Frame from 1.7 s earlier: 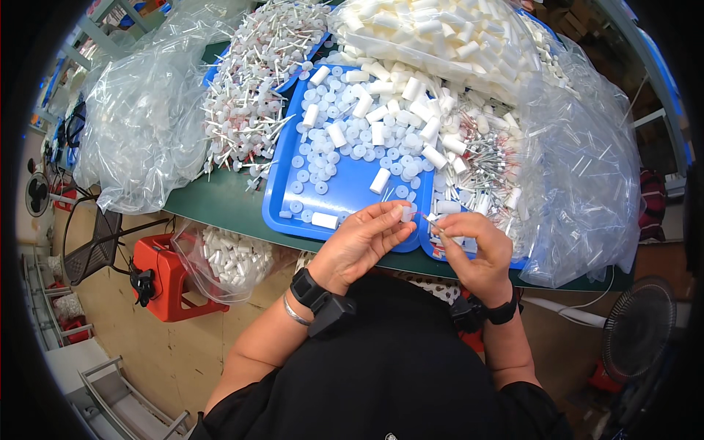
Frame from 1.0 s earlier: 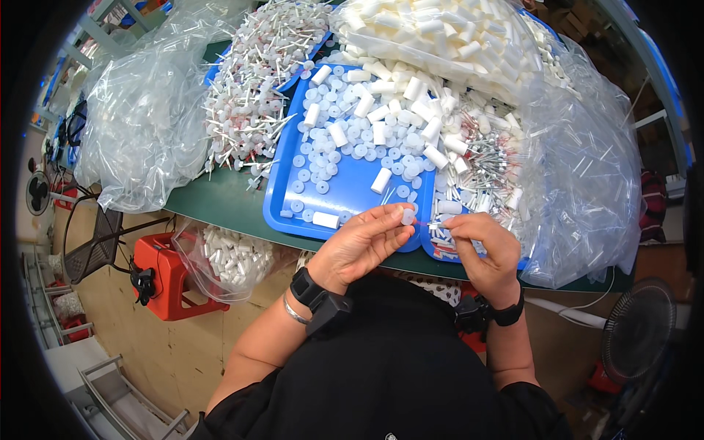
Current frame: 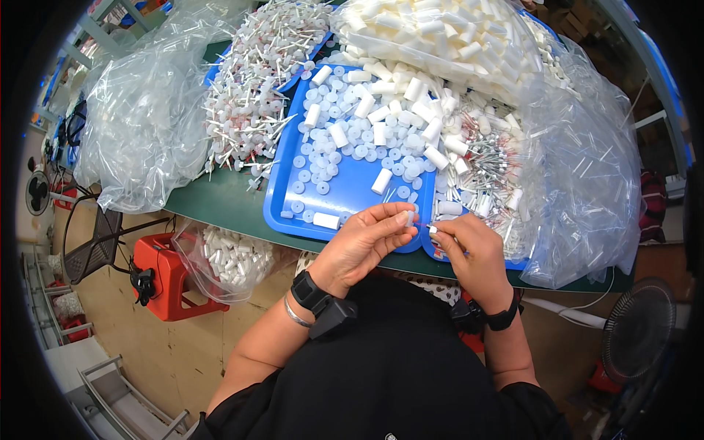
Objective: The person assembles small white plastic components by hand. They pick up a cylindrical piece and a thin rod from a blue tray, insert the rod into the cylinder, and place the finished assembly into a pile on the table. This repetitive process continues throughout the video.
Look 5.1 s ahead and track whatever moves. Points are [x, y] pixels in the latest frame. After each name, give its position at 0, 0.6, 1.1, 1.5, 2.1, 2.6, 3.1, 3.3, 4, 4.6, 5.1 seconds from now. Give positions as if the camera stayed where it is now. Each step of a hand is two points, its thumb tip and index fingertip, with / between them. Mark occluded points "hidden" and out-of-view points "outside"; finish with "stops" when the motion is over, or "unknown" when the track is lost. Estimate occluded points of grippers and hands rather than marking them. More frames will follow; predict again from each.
translucent plastic disc: [409, 218] [404, 215] [406, 215] [418, 224] [422, 223] [398, 206] [401, 204] [398, 205] [411, 212] [278, 94] hidden
thin white rod with red tip: [436, 231] [429, 234] [434, 232] [427, 230] [427, 225] [416, 217] [419, 213] [419, 215] [424, 219] hidden hidden
left hand: [401, 213]/[411, 209] [389, 201]/[409, 209] [392, 199]/[412, 212] [408, 215]/[419, 216] [411, 217]/[423, 218] [391, 202]/[403, 202] [393, 199]/[405, 198] [391, 200]/[403, 199] [402, 210]/[412, 202] [251, 101]/[280, 99] [319, 210]/[318, 195]
right hand: [437, 236]/[441, 228] [431, 243]/[436, 240] [436, 239]/[441, 242] [432, 237]/[438, 235] [432, 232]/[434, 230] [440, 229]/[445, 228] [440, 231]/[446, 227] [439, 230]/[445, 225] [436, 226]/[438, 223] [454, 214]/[450, 193] [501, 221]/[501, 213]

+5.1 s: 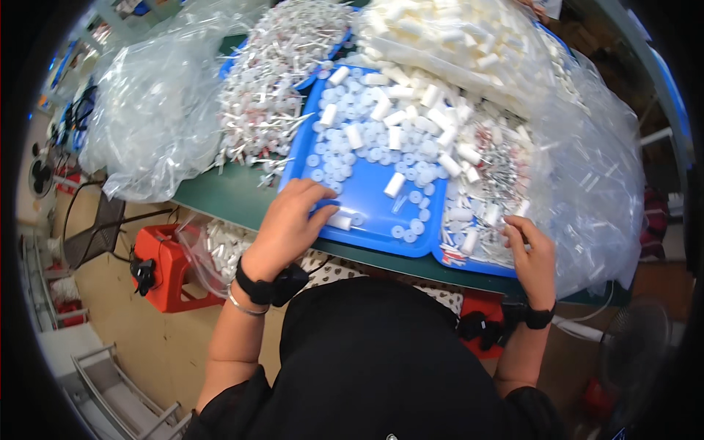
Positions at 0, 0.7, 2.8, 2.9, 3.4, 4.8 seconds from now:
white plastic cylinder: [329, 114] [329, 114] [313, 124] [295, 145] hidden [309, 160]
left hand: [331, 210]/[331, 195] [385, 129]/[370, 103] [395, 116]/[371, 98] [402, 134]/[380, 113] [354, 96]/[333, 82] [359, 195]/[352, 160]
right hand: [508, 230]/[509, 222] [466, 258]/[474, 247] [425, 254]/[419, 238] [424, 254]/[419, 238] [426, 256]/[420, 240] [421, 264]/[422, 240]

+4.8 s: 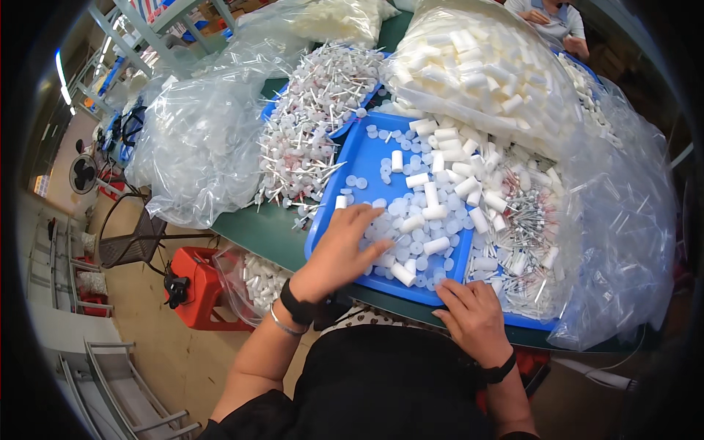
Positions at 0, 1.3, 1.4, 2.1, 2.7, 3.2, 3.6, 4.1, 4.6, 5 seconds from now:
thin white rod with red tip: hidden hidden hidden hidden hidden hidden hidden [525, 283] [498, 281] [496, 285]
white plastic cylinder: [437, 245] [430, 244] [430, 244] [400, 184] [433, 213] stops
left hand: [385, 243]/[381, 209] [392, 193]/[389, 174] [391, 200]/[388, 179] [382, 271]/[389, 261] [387, 273]/[387, 263] [402, 247]/[412, 237] [402, 255]/[414, 248] [449, 279]/[458, 271] [450, 270]/[472, 280] [448, 270]/[469, 276]
right hand: [442, 313]/[444, 290] [442, 273]/[442, 259] [442, 273]/[443, 260] [423, 218]/[415, 205] [459, 207]/[453, 191] [528, 276]/[530, 274] [517, 281]/[520, 280] [499, 292]/[503, 281] [476, 287]/[479, 279] [478, 285]/[482, 279]

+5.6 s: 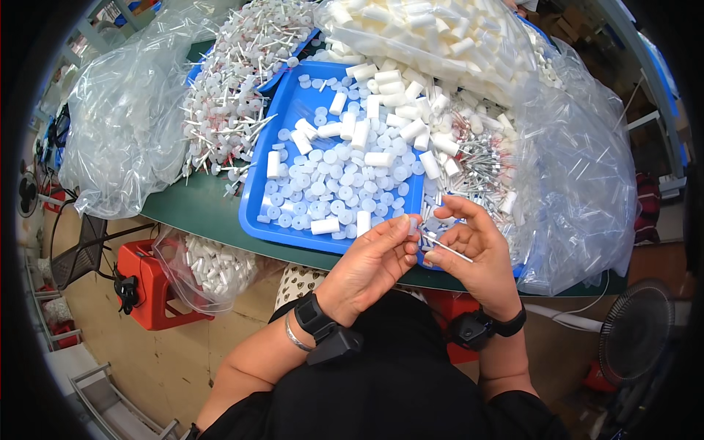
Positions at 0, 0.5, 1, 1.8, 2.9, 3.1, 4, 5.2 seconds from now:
translucent plastic disc: [414, 225] [417, 227] [419, 231] [394, 211] [387, 209] [404, 220] hidden hidden
thin white rod with red tip: [445, 246] [441, 233] [428, 235] [413, 226] [412, 222] [420, 228] hidden hidden
left hand: [399, 218]/[417, 220] [404, 222]/[418, 221] [409, 227]/[422, 225] [382, 207]/[395, 207] [378, 206]/[391, 206] [397, 218]/[410, 214] [355, 208]/[356, 187] [401, 217]/[410, 214]
right hand: [433, 250]/[444, 204] [435, 245]/[441, 227] [431, 246]/[434, 242] [434, 239]/[439, 237] [442, 241]/[445, 237] [430, 235]/[431, 236] [486, 218]/[484, 209] [492, 218]/[487, 208]

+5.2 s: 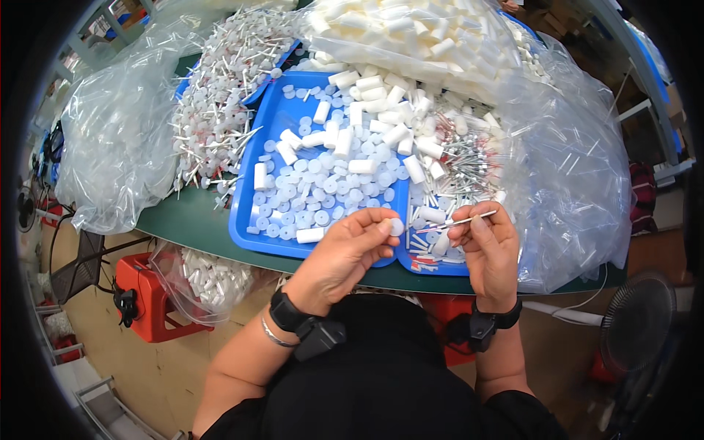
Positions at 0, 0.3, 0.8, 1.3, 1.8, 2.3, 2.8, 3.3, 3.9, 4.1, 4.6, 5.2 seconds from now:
translucent plastic disc: [395, 227] [402, 230] [401, 229] [407, 234] [405, 232] [379, 212] [377, 213] [382, 217] [387, 222] [395, 229] hidden hidden
thin white rod with red tip: [466, 220] [448, 223] [447, 226] [431, 239] [414, 236] [400, 226] [399, 225] [403, 227] [406, 230] [407, 234] hidden hidden
left hand: [386, 223]/[396, 219] [388, 222]/[400, 227] [388, 222]/[401, 220] [397, 231]/[406, 225] [393, 234]/[408, 230] [366, 210]/[380, 208] [363, 210]/[379, 205] [370, 213]/[383, 208] [376, 220]/[390, 212] [386, 229]/[401, 218] [217, 116]/[242, 113] [352, 215]/[358, 193]
right hand: [478, 220]/[473, 210] [461, 223]/[458, 214] [460, 228]/[457, 219] [433, 244]/[438, 235] [416, 247]/[417, 238] [430, 236]/[430, 231] [429, 242]/[429, 236] [428, 241]/[429, 232] [419, 241]/[418, 235] [420, 227]/[405, 239] [482, 219]/[477, 199] [475, 228]/[475, 220]

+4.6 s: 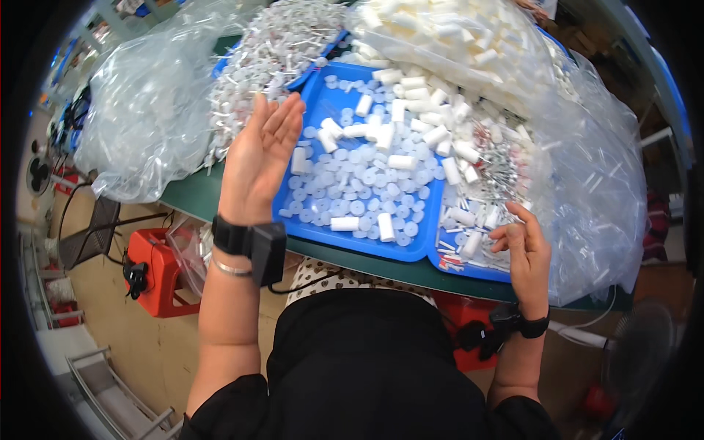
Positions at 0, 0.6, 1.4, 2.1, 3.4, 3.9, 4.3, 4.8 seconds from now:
translucent plastic disc: hidden hidden [428, 227] [440, 237] [415, 213] [413, 210] [410, 209] [432, 228]
thin white rod with red tip: hidden hidden [455, 239] [455, 242] [432, 229] [433, 223] [431, 222] [444, 234]
left hand: [261, 95]/[286, 96] [386, 208]/[395, 187] [417, 215]/[432, 217] [432, 236]/[439, 229] [404, 211]/[419, 211] [404, 207]/[417, 203] [401, 206]/[414, 202] [424, 228]/[433, 226]
right hand: [510, 225]/[506, 205] [501, 234]/[501, 226] [457, 251]/[462, 237] [454, 245]/[455, 234] [452, 240]/[455, 241] [455, 240]/[454, 229] [457, 239]/[455, 229] [454, 228]/[445, 223]

